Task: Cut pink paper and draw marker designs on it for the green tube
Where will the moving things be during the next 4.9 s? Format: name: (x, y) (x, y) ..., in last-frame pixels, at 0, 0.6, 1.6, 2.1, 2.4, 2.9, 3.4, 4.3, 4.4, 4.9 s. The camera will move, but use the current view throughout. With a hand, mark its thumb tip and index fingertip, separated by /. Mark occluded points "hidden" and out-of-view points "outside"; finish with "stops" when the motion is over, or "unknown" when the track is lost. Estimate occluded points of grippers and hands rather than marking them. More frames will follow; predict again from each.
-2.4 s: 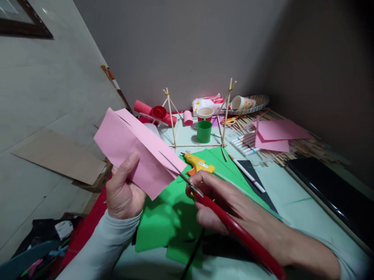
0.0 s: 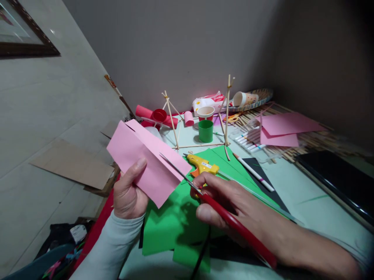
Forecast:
pink paper sheet with folded edge: (147, 162) (152, 165) (157, 165) (159, 167) (159, 166) (161, 166) (161, 166) (162, 176) stops
left hand: (144, 155)/(135, 145) (149, 158)/(141, 148) (154, 160)/(145, 146) (157, 161)/(147, 147) (157, 161)/(145, 143) (159, 161)/(145, 142) (161, 163)/(151, 145) (150, 158)/(144, 147) (151, 159)/(144, 147) (154, 158)/(147, 148)
right hand: (183, 206)/(201, 207) (185, 211)/(204, 210) (186, 206)/(212, 211) (185, 215)/(209, 207) (188, 213)/(211, 210) (190, 213)/(215, 208) (190, 216)/(213, 207) (182, 217)/(213, 208) (182, 220)/(213, 207) (189, 218)/(206, 212)

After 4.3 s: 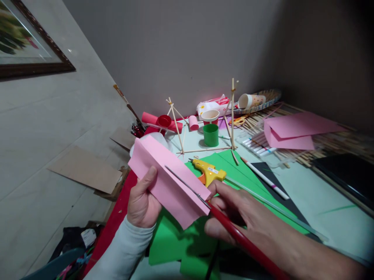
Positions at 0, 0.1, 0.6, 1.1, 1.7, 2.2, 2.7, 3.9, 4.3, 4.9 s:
red-handled scissors: (213, 210) (212, 211) (216, 212) (217, 210) (215, 208) (214, 207) (213, 205) (213, 204) (215, 198) (213, 193)
pink paper sheet with folded edge: (168, 182) (167, 183) (168, 184) (173, 190) (173, 189) (173, 189) (175, 188) (180, 190) (186, 195) (180, 205)
long pink paper strip: hidden hidden hidden (189, 168) (190, 168) (188, 166) (188, 164) (185, 160) (186, 157) (187, 156)
left hand: (156, 164)/(150, 153) (156, 165)/(150, 153) (159, 164)/(152, 154) (169, 167)/(161, 156) (168, 167)/(162, 156) (169, 166)/(162, 155) (173, 167)/(165, 153) (178, 169)/(166, 153) (183, 171)/(174, 155) (181, 174)/(178, 162)
right hand: (187, 226)/(221, 217) (188, 230)/(220, 216) (195, 228)/(213, 221) (194, 221)/(201, 220) (196, 215)/(199, 214) (190, 218)/(208, 217) (195, 209)/(201, 216) (189, 205)/(208, 214) (205, 228)/(215, 219) (204, 196)/(207, 207)

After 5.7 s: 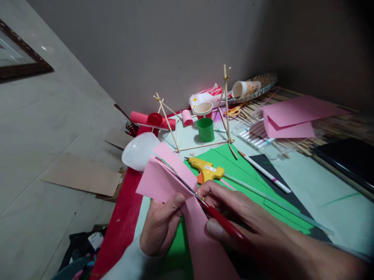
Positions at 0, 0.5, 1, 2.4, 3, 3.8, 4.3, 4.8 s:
red-handled scissors: (208, 208) (209, 206) (211, 203) (214, 194) (328, 154) (360, 180) stops
pink paper sheet with folded edge: (191, 208) (194, 209) (195, 209) (202, 215) (167, 218) (160, 233) (193, 225) (199, 262)
long pink paper strip: (182, 167) (188, 169) (190, 172) (201, 172) (189, 195) stops
left hand: (186, 188)/(184, 180) (193, 191)/(191, 191) (192, 189)/(186, 167) (200, 195)/(197, 170) (178, 185)/(188, 163) (196, 208)/(202, 204) (172, 190)/(172, 186) (186, 210)/(191, 213)
right hand: (192, 221)/(202, 218) (195, 217)/(202, 216) (198, 208)/(208, 215) (208, 232)/(211, 225) (320, 163)/(330, 157) (187, 211)/(189, 210) (205, 202)/(212, 211) (222, 257)/(224, 267)

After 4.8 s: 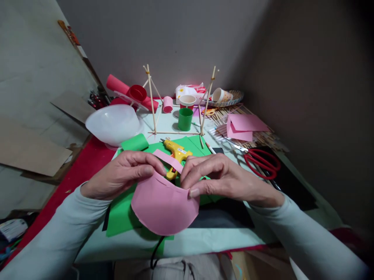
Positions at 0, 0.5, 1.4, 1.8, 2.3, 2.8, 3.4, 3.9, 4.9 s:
pink paper sheet with folded edge: (165, 204) (164, 219) (162, 198) (169, 188) (160, 192) (152, 156) (146, 157) (143, 157) (142, 161)
long pink paper strip: (169, 159) (169, 159) (169, 159) (169, 159) (169, 159) (169, 159) (172, 162) (172, 156) (254, 137)
left hand: (161, 169)/(163, 174) (155, 179)/(154, 185) (158, 168)/(153, 182) (146, 160)/(136, 173) (117, 144)/(121, 167) (144, 144)/(139, 136) unknown
right hand: (184, 198)/(184, 203) (190, 213)/(186, 215) (188, 184)/(193, 186) (205, 174)/(208, 180) (202, 177)/(207, 181) (191, 158)/(192, 168) (181, 168)/(185, 168) (180, 176)/(178, 168) (259, 134)/(251, 126)

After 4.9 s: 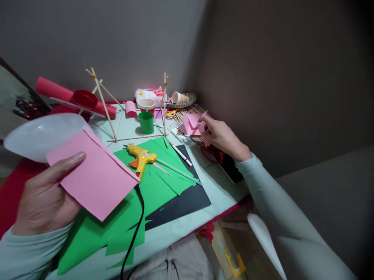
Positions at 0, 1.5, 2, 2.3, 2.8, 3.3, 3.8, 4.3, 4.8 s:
red-handled scissors: (210, 152) (202, 138) (203, 140) (207, 140) (203, 139) (155, 145) (109, 142) (112, 134) (119, 132)
pink paper sheet with folded edge: (96, 174) hidden hidden hidden (112, 172) (115, 173) (98, 170) (100, 171) (102, 172)
right hand: (206, 129)/(201, 123) (203, 148)/(200, 148) (206, 153)/(203, 149) (213, 153)/(208, 148) (209, 150)/(212, 141) (165, 167)/(170, 145) (141, 175)/(140, 146) (140, 171)/(139, 141) (143, 167)/(138, 143)

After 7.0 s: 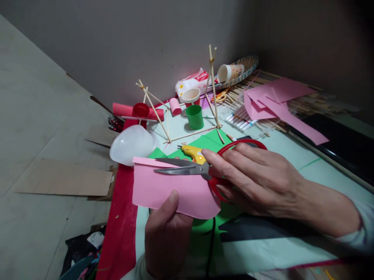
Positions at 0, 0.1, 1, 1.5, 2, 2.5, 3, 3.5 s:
red-handled scissors: (209, 170) (208, 170) (209, 175) (210, 181) (210, 178) (208, 178) stops
pink paper sheet with folded edge: (174, 188) (174, 188) (178, 199) (185, 206) (185, 200) (187, 203) stops
left hand: (174, 181)/(178, 161) (174, 181)/(178, 161) (123, 192)/(155, 163) (157, 186)/(153, 153) (160, 180)/(161, 160) (161, 179)/(166, 160) (164, 180)/(171, 161) (166, 182)/(173, 162)
right hand: (215, 178)/(203, 155) (216, 179)/(204, 156) (218, 185)/(205, 163) (218, 190)/(205, 168) (222, 185)/(204, 168) (218, 186)/(203, 167) stops

